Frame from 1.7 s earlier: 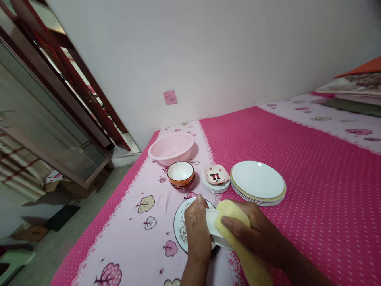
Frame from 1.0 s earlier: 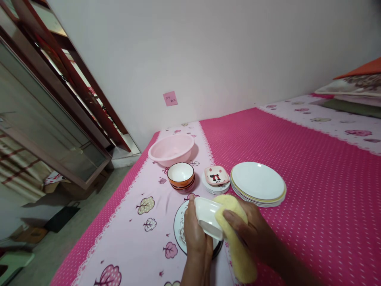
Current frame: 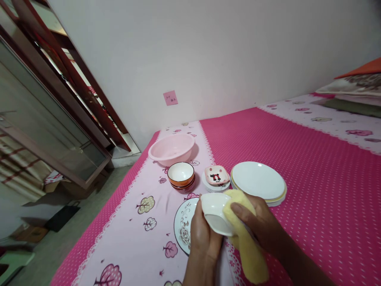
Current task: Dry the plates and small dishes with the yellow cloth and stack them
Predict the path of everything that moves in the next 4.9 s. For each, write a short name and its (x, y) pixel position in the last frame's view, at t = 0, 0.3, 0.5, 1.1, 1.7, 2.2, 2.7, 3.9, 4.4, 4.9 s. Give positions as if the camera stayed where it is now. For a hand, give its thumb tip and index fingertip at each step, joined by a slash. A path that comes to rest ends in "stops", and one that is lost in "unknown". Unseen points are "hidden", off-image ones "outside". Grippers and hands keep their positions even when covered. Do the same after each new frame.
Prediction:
small square white dish with red cartoon print: (218, 214) (215, 218) (213, 221) (218, 226) (208, 214) (206, 207) (212, 205) (214, 217) (212, 216) (210, 215)
yellow cloth: (245, 233) (242, 237) (241, 238) (244, 238) (222, 221) (222, 218) (228, 229) (234, 215) (230, 215) (215, 199)
right hand: (228, 202)/(227, 213) (225, 208)/(224, 218) (224, 209)/(223, 221) (224, 211)/(227, 223) (209, 225)/(217, 216) (208, 227)/(212, 201) (229, 238)/(222, 215) (230, 195)/(235, 187) (229, 197)/(231, 199) (217, 209)/(211, 202)

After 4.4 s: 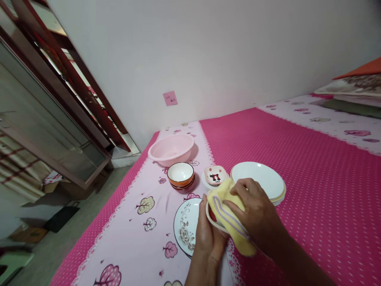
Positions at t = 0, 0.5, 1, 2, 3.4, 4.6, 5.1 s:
small square white dish with red cartoon print: (211, 216) (209, 215) (210, 214) (213, 210) (208, 204) (211, 194) (208, 190)
yellow cloth: (230, 214) (214, 199) (221, 196) (218, 214) (268, 236) (236, 224) (232, 227)
left hand: (206, 193)/(222, 193) (200, 193)/(209, 188) unknown
right hand: (228, 197)/(231, 198) (217, 209)/(211, 202) (230, 204)/(222, 201) (228, 220)/(214, 216) (256, 195)/(240, 200) (224, 195)/(227, 197) (220, 207)/(216, 192)

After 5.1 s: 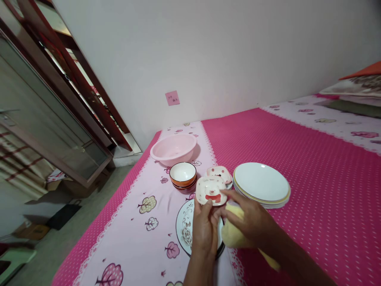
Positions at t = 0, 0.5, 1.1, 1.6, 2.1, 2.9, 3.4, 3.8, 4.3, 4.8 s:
small square white dish with red cartoon print: (211, 191) (216, 187) (223, 177) (220, 174) stops
yellow cloth: (236, 229) (230, 221) (238, 215) (237, 213) (238, 213) (239, 215) (237, 215) (237, 217) (238, 218) (241, 222)
left hand: (213, 198)/(201, 185) (216, 198)/(203, 185) (202, 196)/(204, 192) (205, 197)/(208, 196) (210, 198)/(213, 198) (211, 199)/(214, 198) (213, 199)/(217, 198) (217, 201)/(220, 201) (219, 202)/(223, 201) (222, 202)/(225, 202)
right hand: (224, 208)/(219, 193) (223, 202)/(221, 200) (228, 187)/(228, 187) (226, 184)/(226, 184) (226, 184)/(225, 180) (227, 184)/(229, 177) (226, 186)/(227, 180) (223, 190)/(221, 184) (222, 191)/(220, 184) (222, 191)/(221, 189)

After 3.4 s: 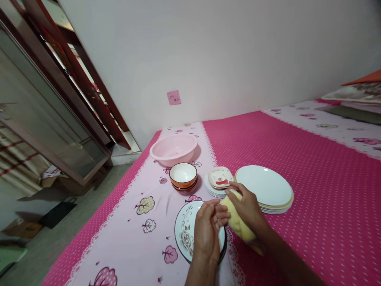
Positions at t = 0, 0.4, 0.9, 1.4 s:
yellow cloth: (238, 219) (239, 221) (240, 222) (243, 227)
left hand: (215, 202)/(218, 201) (219, 205)/(222, 204) (221, 205)/(224, 204) (224, 206)/(227, 206)
right hand: (228, 189)/(228, 182) (225, 193)/(222, 186) (223, 194)/(221, 187) (223, 193)/(222, 192)

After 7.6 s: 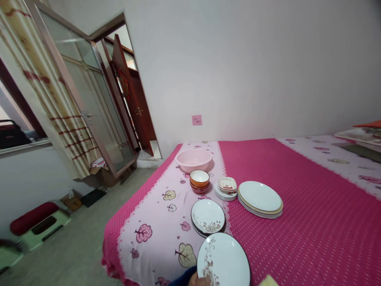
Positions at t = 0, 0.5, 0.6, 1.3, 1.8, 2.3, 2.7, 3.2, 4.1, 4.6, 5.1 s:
yellow cloth: hidden hidden hidden (239, 236) (248, 276) (234, 258) (250, 248) (242, 278) (257, 282) (223, 260) (253, 252)
black-rimmed floral plate: hidden (227, 254) (227, 256) (233, 266) (231, 259) (232, 268) (234, 267) (231, 263) (231, 264) stops

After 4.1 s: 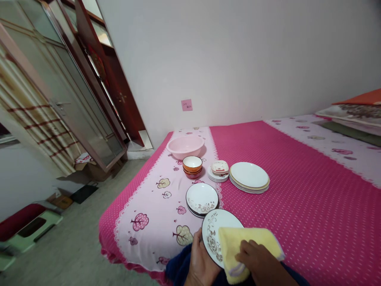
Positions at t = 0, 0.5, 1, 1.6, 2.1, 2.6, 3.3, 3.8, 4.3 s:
yellow cloth: (247, 249) (217, 235) (243, 225) (228, 246) (246, 218) (250, 221) (247, 251) (251, 257) (263, 250)
black-rimmed floral plate: (224, 238) (226, 239) (226, 240) (224, 237) (225, 241) (227, 252) (216, 233) (224, 236) (234, 258)
left hand: (204, 226)/(220, 224) (200, 231)/(214, 229) (204, 226)/(222, 223) (205, 226)/(218, 228) (202, 226)/(219, 224) (211, 231)/(226, 234) (202, 225)/(212, 220) (210, 230)/(219, 225) (215, 230)/(221, 227)
right hand: (253, 264)/(236, 258) (216, 249)/(207, 246) (241, 238)/(229, 232) (231, 264)/(213, 255) (258, 229)/(251, 218) (253, 217)/(252, 213) (248, 242)/(243, 232) (240, 239)/(243, 228) (253, 244)/(250, 238)

